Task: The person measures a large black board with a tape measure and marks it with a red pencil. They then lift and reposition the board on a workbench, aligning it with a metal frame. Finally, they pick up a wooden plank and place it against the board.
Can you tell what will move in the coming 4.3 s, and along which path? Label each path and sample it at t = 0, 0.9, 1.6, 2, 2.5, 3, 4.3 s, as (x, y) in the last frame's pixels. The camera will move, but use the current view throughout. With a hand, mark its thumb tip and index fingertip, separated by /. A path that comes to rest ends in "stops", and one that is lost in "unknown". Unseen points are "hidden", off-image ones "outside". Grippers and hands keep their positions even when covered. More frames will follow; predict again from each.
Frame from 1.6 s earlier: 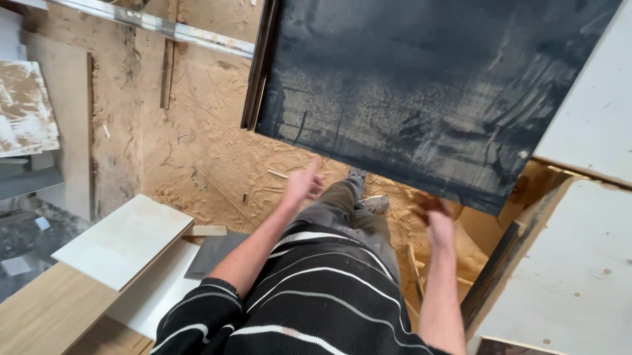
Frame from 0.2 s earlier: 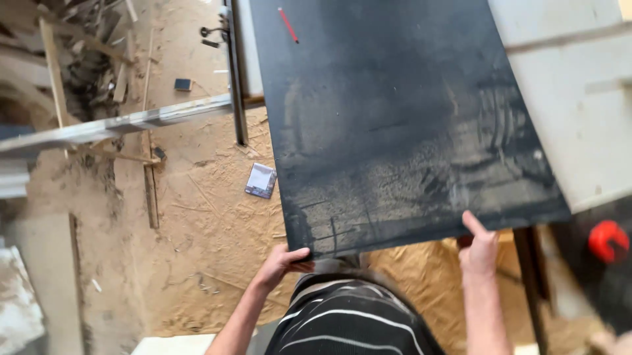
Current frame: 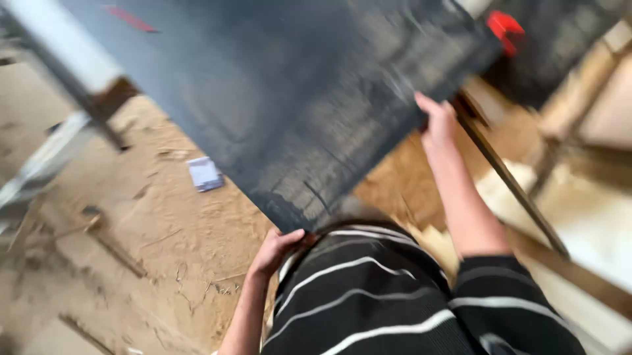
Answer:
large black board: (276, 69) (285, 99) outside stops
red pencil: (131, 20) (131, 20) (131, 20) (225, 92) (233, 96) (218, 71) (188, 83)
left hand: (304, 234)/(309, 236) (316, 276)/(317, 269) (217, 140)/(218, 135) (170, 80)/(174, 60) (158, 64)/(161, 65) (90, 9)/outside outside
right hand: (420, 97)/(424, 89) (453, 168)/(447, 162) (376, 195)/(369, 196) (289, 147)/(287, 149) (177, 76)/(183, 71) (154, 38)/(147, 51) (120, 23)/(123, 32)

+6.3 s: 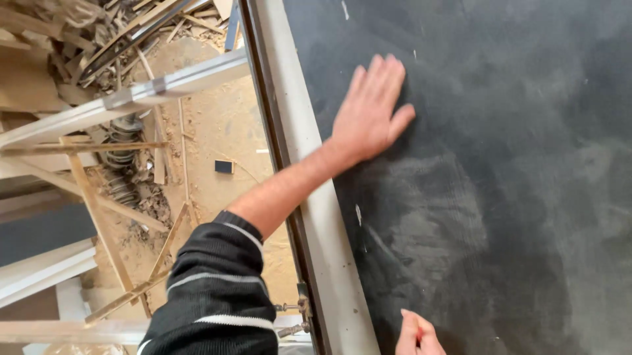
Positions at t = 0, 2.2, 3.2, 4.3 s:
red pencil: hidden (385, 253) outside outside
left hand: (411, 109)/(396, 62) outside outside/(408, 350) outside
right hand: (411, 313)/(409, 314) (380, 231)/(377, 235) outside outside

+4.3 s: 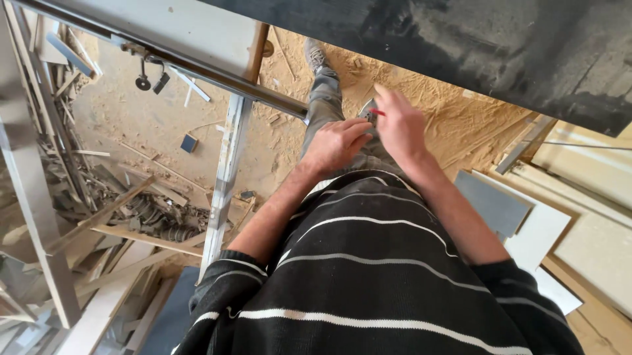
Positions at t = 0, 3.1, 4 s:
large black board: (474, 39) (474, 39) outside
red pencil: (377, 112) hidden (566, 39)
white sliding table with metal rail: (178, 35) (111, 1) (133, 58)
left hand: (368, 140)/(367, 128) (277, 67)/(276, 88) (251, 138)/(271, 137)

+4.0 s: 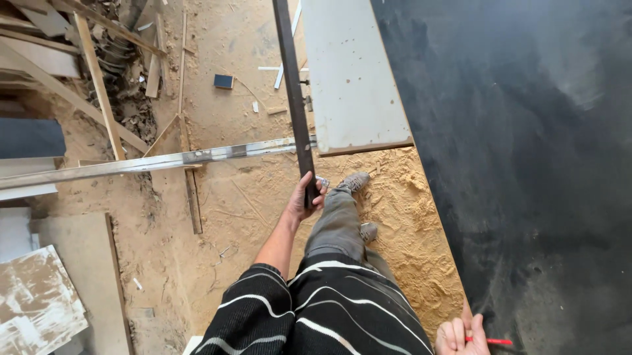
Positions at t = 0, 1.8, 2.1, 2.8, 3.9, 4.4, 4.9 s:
large black board: (533, 138) (452, 102) (399, 122) (351, 108) (242, 143) stops
red pencil: (491, 341) hidden hidden (580, 206) (408, 116) (408, 90) hidden
white sliding table with metal rail: (341, 74) (181, 217) stops
left hand: (309, 171)/(317, 186) (333, 83)/(333, 94) (294, 116)/(294, 127) (243, 169)/(252, 167) (315, 210)/(320, 216) (311, 258)/(313, 259) (227, 300)/(236, 301)

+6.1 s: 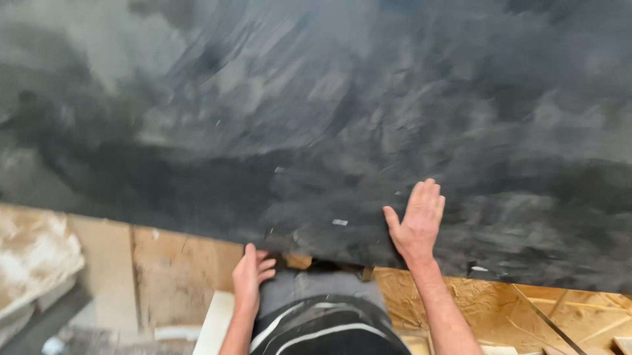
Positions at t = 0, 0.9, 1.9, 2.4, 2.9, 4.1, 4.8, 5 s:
left hand: (250, 249)/(267, 256) (79, 206)/(120, 197) (34, 213)/(75, 198) (37, 217)/(52, 217) (8, 219)/(48, 197) (96, 217)/(84, 203) (194, 286)/(194, 278) (190, 271)/(193, 262)
right hand: (380, 210)/(412, 185) (193, 145)/(219, 111) (58, 170)/(55, 139) outside (22, 202)/(12, 165) (263, 229)/(288, 229) (311, 219)/(342, 216) (205, 232)/(224, 212)

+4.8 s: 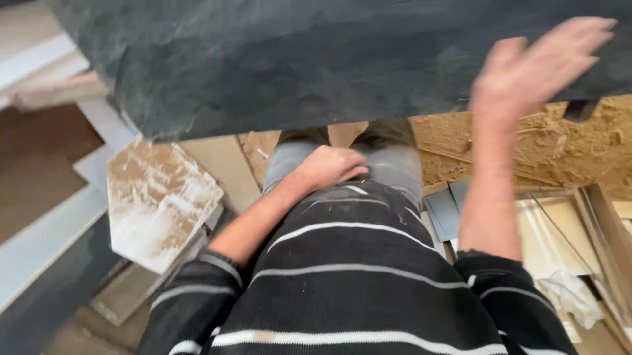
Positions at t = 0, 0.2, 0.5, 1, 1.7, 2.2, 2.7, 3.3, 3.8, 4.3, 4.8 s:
left hand: (364, 174)/(359, 168) (367, 156)/(364, 146) (427, 111)/(424, 102) (621, 121)/outside outside outside outside outside outside outside outside
right hand: (507, 49)/(569, 24) (363, 111)/(381, 78) (373, 169)/(374, 158) (555, 166)/(559, 154) (565, 177)/(567, 166) outside outside outside outside outside outside

